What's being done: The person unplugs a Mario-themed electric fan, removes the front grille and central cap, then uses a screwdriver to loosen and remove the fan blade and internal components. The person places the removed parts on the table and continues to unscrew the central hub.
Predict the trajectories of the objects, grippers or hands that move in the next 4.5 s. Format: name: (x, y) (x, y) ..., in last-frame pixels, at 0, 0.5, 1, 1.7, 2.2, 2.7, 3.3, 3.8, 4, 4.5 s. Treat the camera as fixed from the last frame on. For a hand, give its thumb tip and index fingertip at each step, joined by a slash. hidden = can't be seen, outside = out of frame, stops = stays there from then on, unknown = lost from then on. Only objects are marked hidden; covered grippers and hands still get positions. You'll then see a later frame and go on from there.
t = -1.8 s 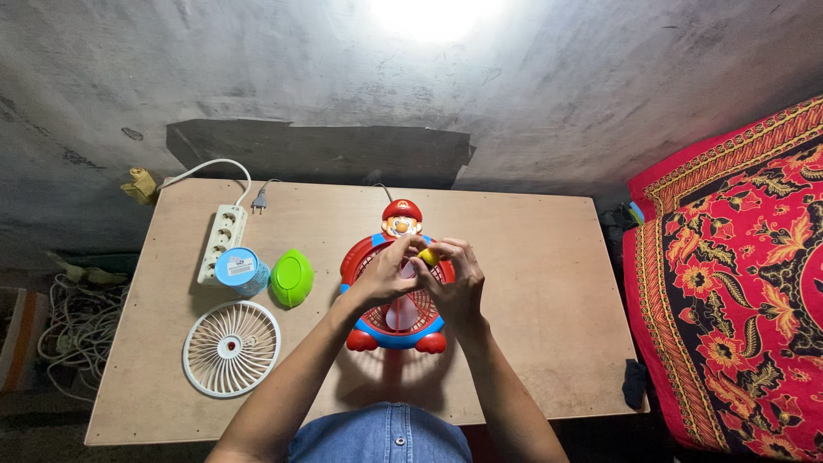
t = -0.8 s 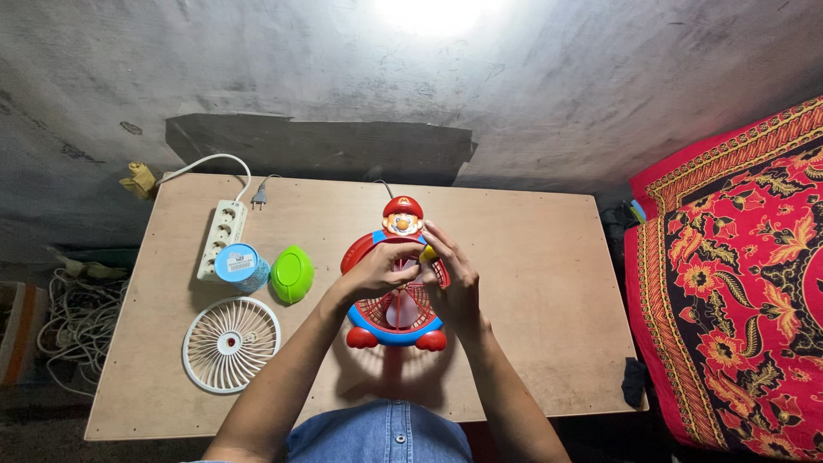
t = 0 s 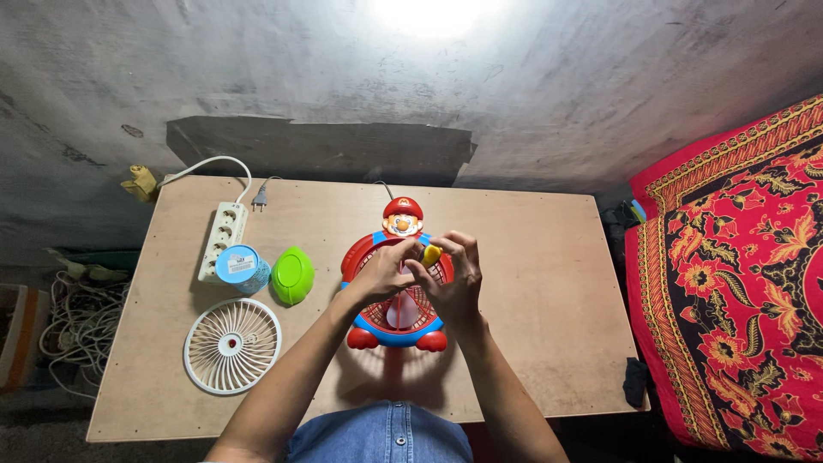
left hand: (424, 275)/(421, 254) (420, 268)/(427, 251) (418, 274)/(428, 236) (420, 274)/(433, 253) (421, 278)/(431, 240) (427, 279)/(424, 256) stops
right hand: (413, 260)/(435, 237) (422, 259)/(430, 230) (425, 257)/(425, 236) (432, 260)/(429, 230) (422, 259)/(433, 236) (409, 260)/(437, 248) (408, 266)/(434, 242) (419, 263)/(428, 233) (403, 263)/(428, 243) (414, 264)/(433, 236)

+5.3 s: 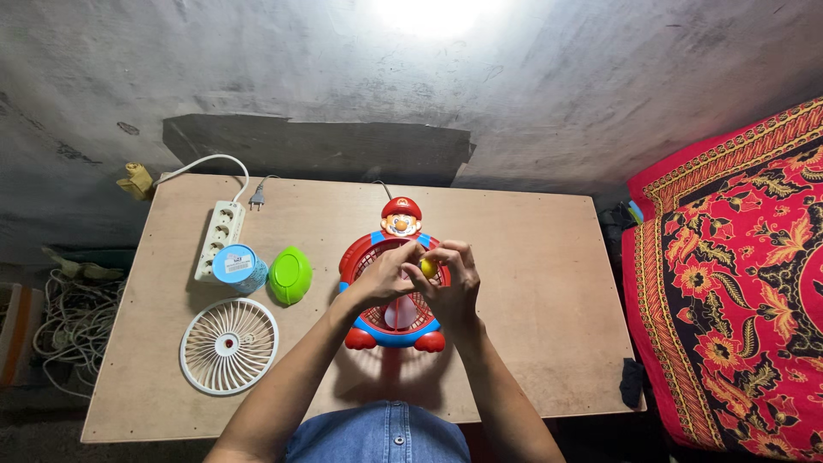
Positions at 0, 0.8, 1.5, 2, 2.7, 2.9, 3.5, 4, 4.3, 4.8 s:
left hand: (425, 281)/(422, 261) (421, 273)/(425, 250) (418, 279)/(428, 243) (422, 279)/(424, 253) (418, 278)/(427, 246) (412, 274)/(429, 255) (412, 274)/(430, 260) (417, 278)/(429, 241) (421, 274)/(431, 255) (417, 273)/(427, 261)
right hand: (403, 266)/(429, 247) (411, 263)/(430, 243) (420, 260)/(427, 237) (409, 260)/(432, 243) (411, 261)/(430, 243) (429, 264)/(424, 237) (433, 263)/(424, 234) (415, 258)/(429, 239) (427, 260)/(432, 233) (428, 260)/(430, 233)

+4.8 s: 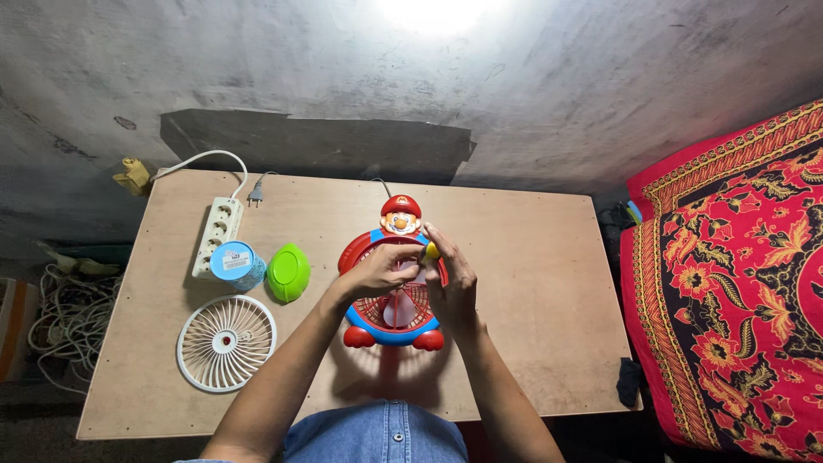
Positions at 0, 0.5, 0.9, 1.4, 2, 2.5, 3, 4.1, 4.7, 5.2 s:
yellow and black screwdriver: (426, 256) (427, 255) (428, 260) (429, 258) (427, 258) (424, 259) (426, 257) (425, 258) (431, 246) (405, 247)
left hand: (418, 271)/(428, 259) (416, 277)/(429, 239) (425, 278)/(421, 257) (419, 275)/(427, 255) (424, 273)/(430, 254) (418, 271)/(433, 255) (421, 278)/(431, 243) (424, 275)/(417, 255) (406, 275)/(415, 263) (393, 275)/(404, 273)
right hand: (430, 258)/(433, 231) (419, 257)/(434, 234) (412, 258)/(438, 240) (420, 258)/(434, 229) (425, 262)/(433, 234) (430, 261)/(427, 231) (424, 257)/(432, 240) (405, 261)/(438, 243) (439, 245)/(457, 220) (402, 248)/(415, 221)

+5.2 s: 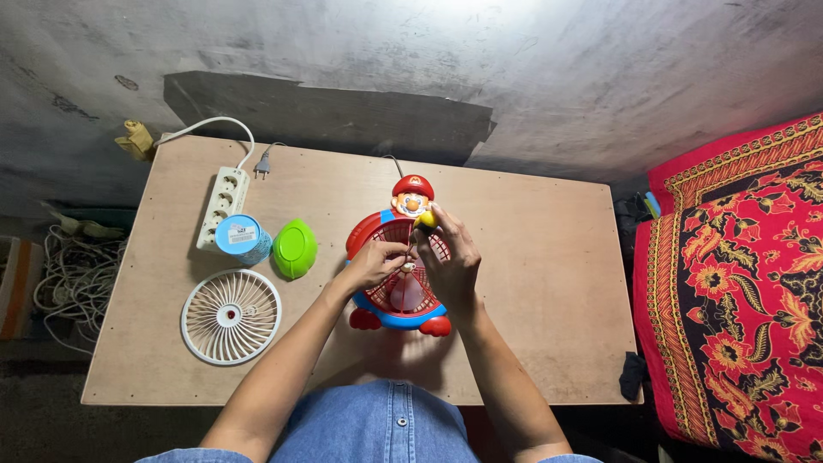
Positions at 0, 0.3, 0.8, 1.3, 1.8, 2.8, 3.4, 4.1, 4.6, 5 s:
left hand: (404, 258)/(414, 256) (404, 258)/(414, 256) (405, 261)/(417, 230) (404, 247)/(411, 226) (411, 253)/(425, 237) (418, 253)/(413, 220) (415, 248)/(415, 222) (414, 257)/(417, 220) (415, 257)/(424, 228) (413, 255)/(420, 232)
right hand: (418, 232)/(434, 205) (418, 231)/(435, 204) (419, 235)/(421, 207) (399, 241)/(416, 211) (414, 241)/(411, 202) (410, 234)/(416, 209) (404, 233)/(417, 213) (414, 237)/(415, 213) (411, 234)/(416, 213) (407, 237)/(427, 211)

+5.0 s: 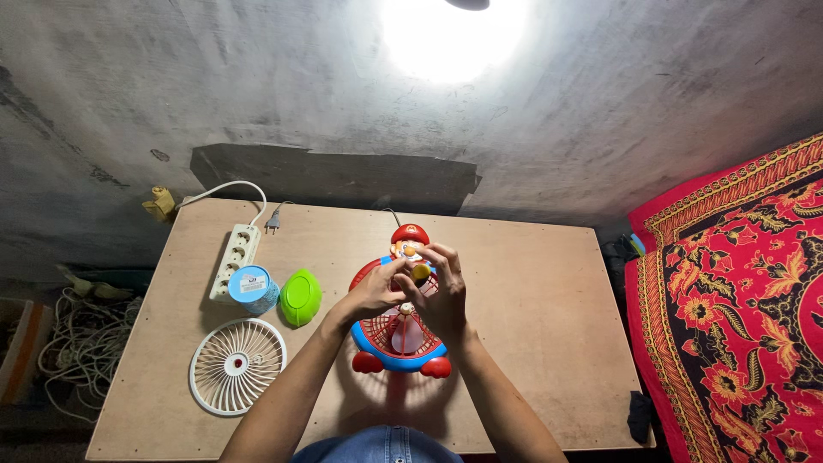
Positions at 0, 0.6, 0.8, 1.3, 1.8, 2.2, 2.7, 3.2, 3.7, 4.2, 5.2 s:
left hand: (410, 292)/(416, 270) (408, 290)/(415, 269) (411, 291)/(415, 265) (410, 292)/(416, 269) (413, 291)/(413, 272) (409, 285)/(417, 270) (407, 285)/(420, 257) (412, 289)/(416, 253) (410, 291)/(413, 253) (409, 288)/(413, 268) (409, 289)/(413, 269)

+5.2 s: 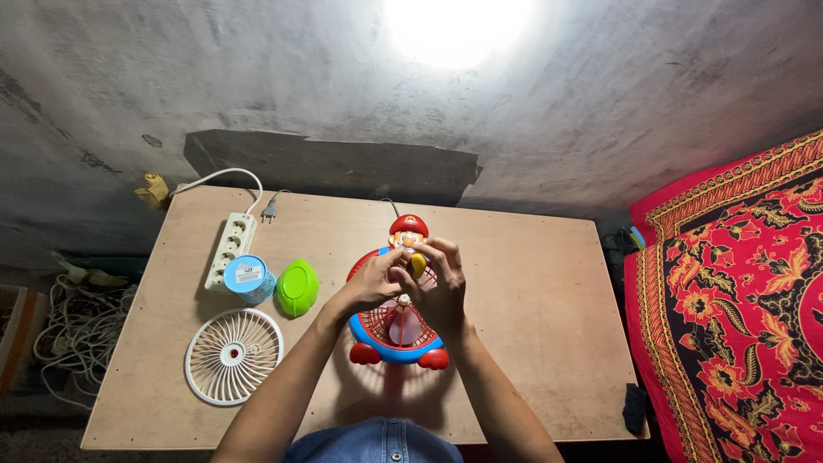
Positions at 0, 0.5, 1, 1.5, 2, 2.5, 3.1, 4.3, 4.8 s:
left hand: (409, 282)/(413, 263) (406, 278)/(417, 262) (412, 279)/(418, 269) (404, 280)/(419, 248) (406, 285)/(416, 243) (410, 283)/(413, 261) (410, 279)/(415, 256) (409, 286)/(414, 250) (409, 283)/(411, 263)

